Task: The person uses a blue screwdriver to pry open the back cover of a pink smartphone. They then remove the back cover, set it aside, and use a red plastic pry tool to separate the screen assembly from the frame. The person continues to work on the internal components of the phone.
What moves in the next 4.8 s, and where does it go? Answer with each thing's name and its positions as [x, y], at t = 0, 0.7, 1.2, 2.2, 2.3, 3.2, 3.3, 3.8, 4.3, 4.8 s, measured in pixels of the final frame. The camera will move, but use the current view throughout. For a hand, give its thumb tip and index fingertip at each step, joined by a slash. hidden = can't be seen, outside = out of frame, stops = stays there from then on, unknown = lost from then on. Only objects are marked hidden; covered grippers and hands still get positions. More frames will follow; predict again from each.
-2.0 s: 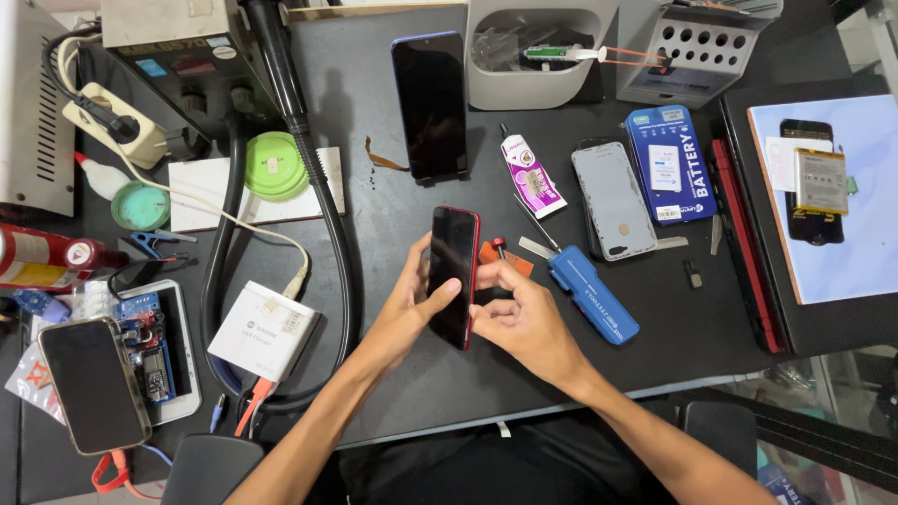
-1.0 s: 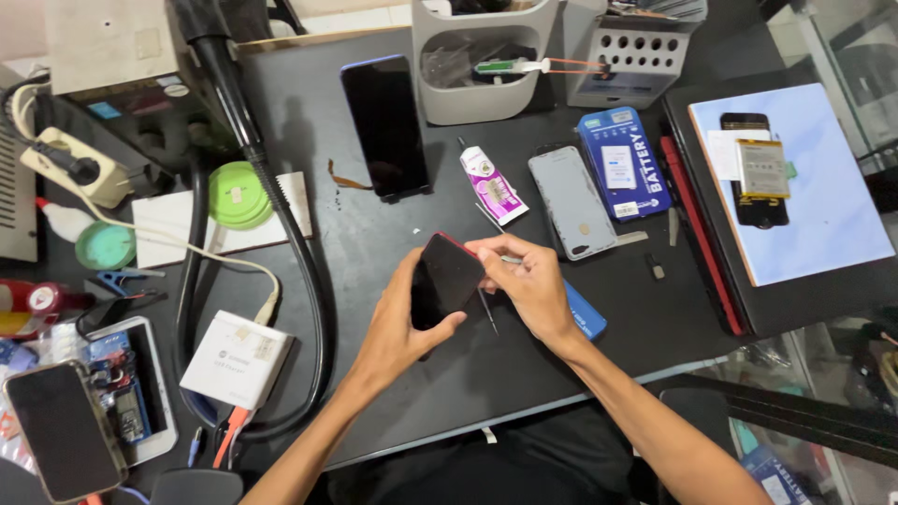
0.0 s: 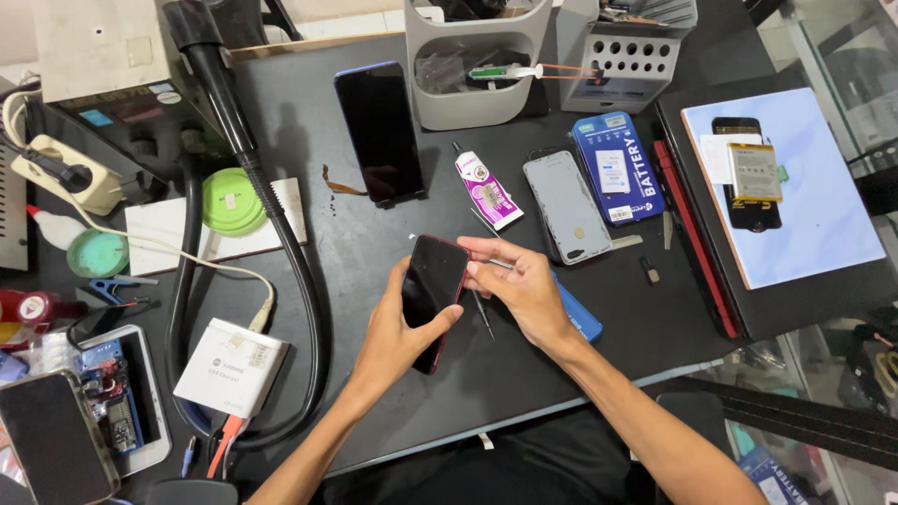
phone screen assembly with circuit board: [432, 295] [426, 297] [422, 285] [434, 319] [439, 322] [424, 296] [417, 291] [402, 269] [378, 265] [378, 292]
pink phone back frame: [443, 297] [442, 302] [431, 282] [443, 318] [445, 321] [424, 281] [417, 277] [399, 277] [388, 255] [383, 280]
left hand: [457, 311]/[422, 257] [452, 310]/[415, 258] [435, 321]/[403, 243] [424, 365]/[430, 277] [424, 367]/[434, 281] [407, 330]/[374, 252] [401, 318]/[370, 242] [346, 263]/[343, 220] [370, 278]/[341, 222] [380, 263]/[368, 259]
right hand: [474, 269]/[463, 243] [458, 283]/[451, 243] [472, 271]/[455, 255] [474, 302]/[451, 287] [470, 298]/[448, 285] [478, 277]/[463, 274] [478, 278]/[463, 276] [473, 274]/[456, 268] [453, 297]/[437, 275] [431, 331]/[421, 301]

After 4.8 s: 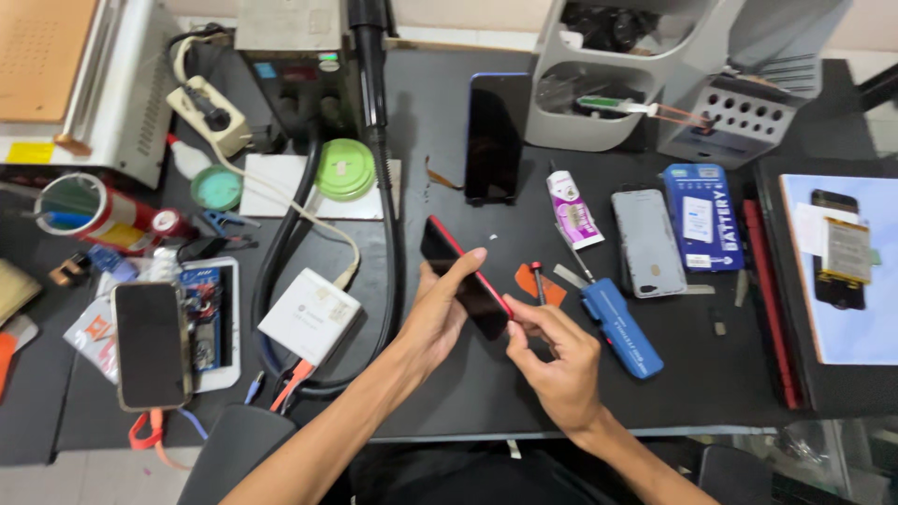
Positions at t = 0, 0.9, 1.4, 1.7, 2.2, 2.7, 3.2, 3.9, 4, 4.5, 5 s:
phone screen assembly with circuit board: [466, 281] [463, 290] [454, 275] [460, 276] [451, 272] [474, 298] [485, 307] [460, 291] stops
pink phone back frame: [473, 271] [467, 275] [464, 266] [475, 274] [456, 267] [474, 298] [485, 307] [467, 280] stops
left hand: [476, 254]/[456, 250] [465, 255]/[456, 271] [481, 264]/[433, 248] [497, 276]/[456, 241] [459, 247]/[458, 237] [442, 245]/[547, 244] [449, 251]/[564, 252] [458, 243]/[471, 261] [460, 243]/[471, 263] [459, 250]/[433, 270] [459, 252]/[432, 276]
right hand: [511, 328]/[508, 297] [512, 330]/[510, 286] [513, 326]/[506, 309] [505, 334]/[500, 330] [507, 338]/[501, 312] [518, 385]/[525, 372] [511, 392]/[520, 375] [508, 345]/[501, 303] [508, 344]/[503, 302] [513, 332]/[511, 294] [511, 330]/[509, 293]

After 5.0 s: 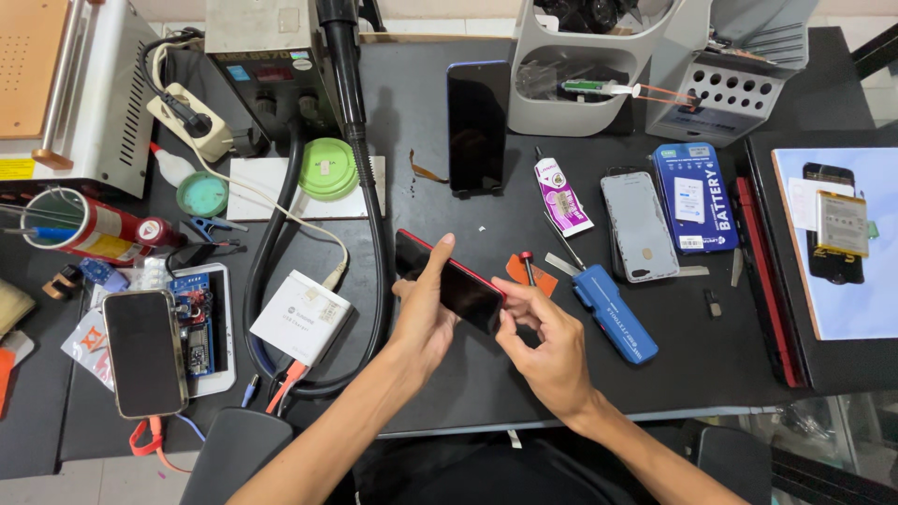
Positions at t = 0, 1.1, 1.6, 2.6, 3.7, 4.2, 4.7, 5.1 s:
phone screen assembly with circuit board: [449, 285] [474, 291] [495, 313] [453, 273] [455, 292] [448, 301] [482, 306] [511, 311]
pink phone back frame: [455, 267] [493, 294] [511, 317] [458, 272] [470, 268] [492, 288] [489, 309] [531, 312]
left hand: [446, 241]/[423, 267] [475, 260]/[470, 243] [512, 300]/[485, 254] [455, 266]/[463, 220] [444, 268]/[467, 253] [475, 287]/[454, 208] [480, 304]/[495, 228] [473, 335]/[509, 253]
right hand: [500, 318]/[497, 280] [493, 319]/[492, 297] [530, 278]/[522, 257] [468, 346]/[471, 288] [494, 327]/[490, 285] [492, 352]/[506, 289] [526, 297]/[511, 263] [551, 281]/[526, 270]

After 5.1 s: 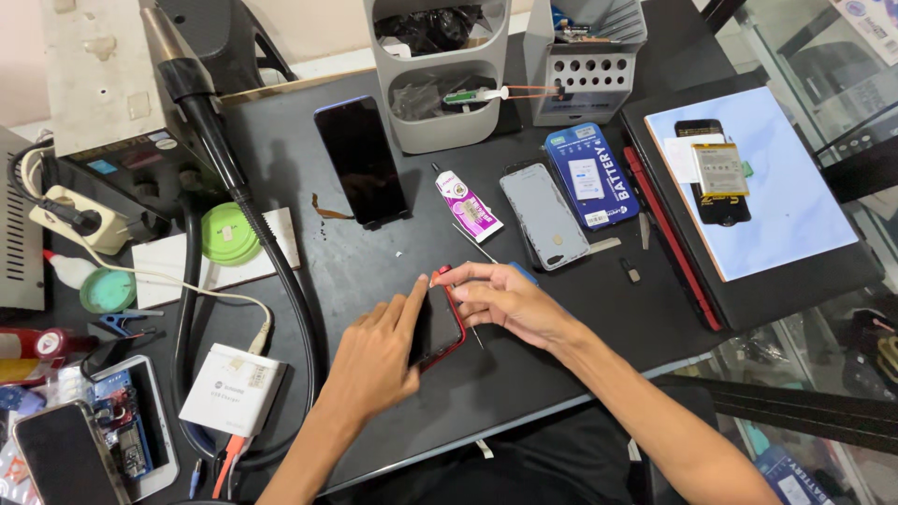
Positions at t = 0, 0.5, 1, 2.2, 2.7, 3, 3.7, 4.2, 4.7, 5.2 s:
phone screen assembly with circuit board: [432, 330] [426, 333] [421, 337] [379, 325] [397, 315] [402, 323] [413, 326] [397, 317] stops
pink phone back frame: [449, 325] [447, 326] [450, 331] [416, 295] [416, 283] stops
white phone battery with yellow edges: hidden hidden hidden [387, 336] [403, 328] [408, 336] [416, 340] [411, 338] [416, 336] [540, 220]
left hand: [404, 361]/[415, 274] [402, 364]/[416, 281] [398, 369]/[415, 287] [381, 326]/[401, 274] [400, 310]/[406, 286] [411, 326]/[412, 295] [422, 324]/[423, 286] [346, 286]/[407, 281] [341, 285]/[397, 278] [343, 284]/[419, 287]
right hand: [460, 292]/[438, 286] [458, 296]/[433, 291] [452, 304]/[435, 298] [447, 289]/[439, 263] [430, 314]/[431, 293] [429, 317]/[434, 291] [432, 310]/[438, 301] [435, 311]/[442, 306] [425, 341]/[418, 318] [544, 202]/[545, 182]

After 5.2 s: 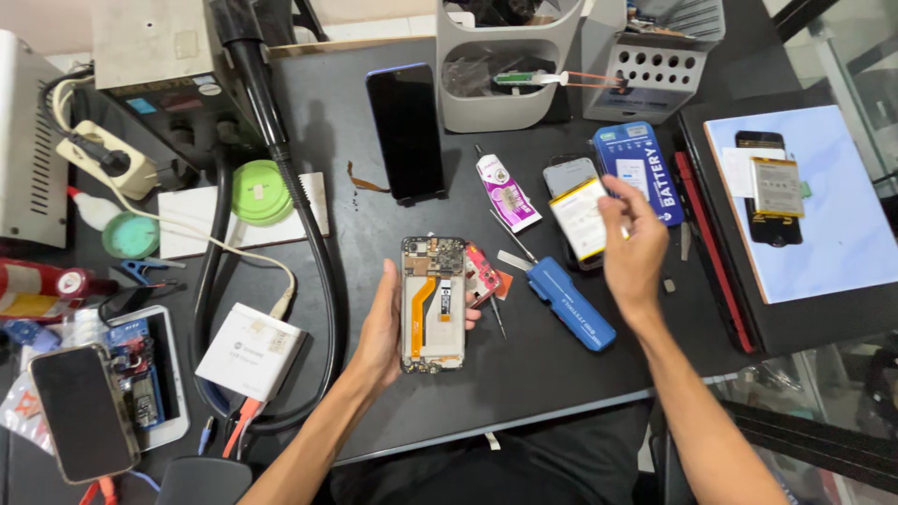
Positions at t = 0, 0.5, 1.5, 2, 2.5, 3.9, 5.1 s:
phone screen assembly with circuit board: [434, 304] [429, 302] [394, 272] [409, 280] [395, 275] stops
pink phone back frame: [480, 275] [480, 275] [451, 303] [517, 277] [471, 299] outside outside
white phone battery with yellow edges: [585, 219] [589, 208] [576, 197] stops
left hand: [386, 261]/[459, 273] [374, 257]/[454, 264] [382, 275]/[380, 234] [406, 284]/[379, 237] [474, 337]/[444, 266] [95, 282]/[125, 231] outside
right hand: [601, 201]/[604, 181] [594, 202]/[612, 180] [487, 277]/[489, 250] [558, 228]/[548, 214] [503, 271]/[481, 255] [223, 241]/[231, 244] outside

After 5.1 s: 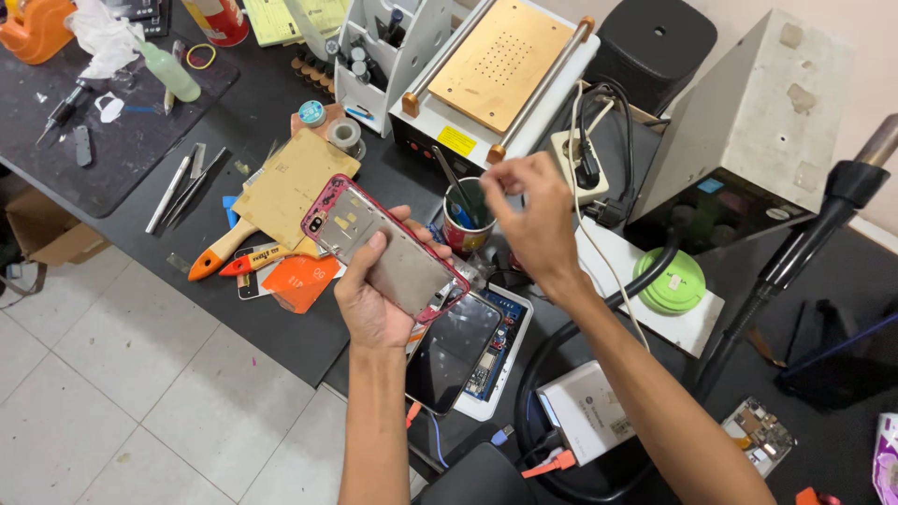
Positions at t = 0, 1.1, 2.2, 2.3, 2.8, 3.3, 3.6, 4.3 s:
pink phone back frame: [386, 250] outside [644, 441] [627, 404] [307, 251] [200, 267] [188, 265] [239, 247]
left hand: [377, 241]/[404, 213] [790, 499]/[792, 492] [668, 433]/[669, 415] [645, 391]/[651, 366] [288, 233]/[297, 207] [195, 274]/[183, 253] [184, 280]/[168, 261] [229, 255]/[222, 226]
right hand: [486, 184]/[489, 178] outside [773, 472]/[789, 461] [767, 460]/[794, 441] [376, 237]/[410, 236] [222, 176]/[200, 165] [214, 173]/[195, 172] [337, 147]/[326, 141]

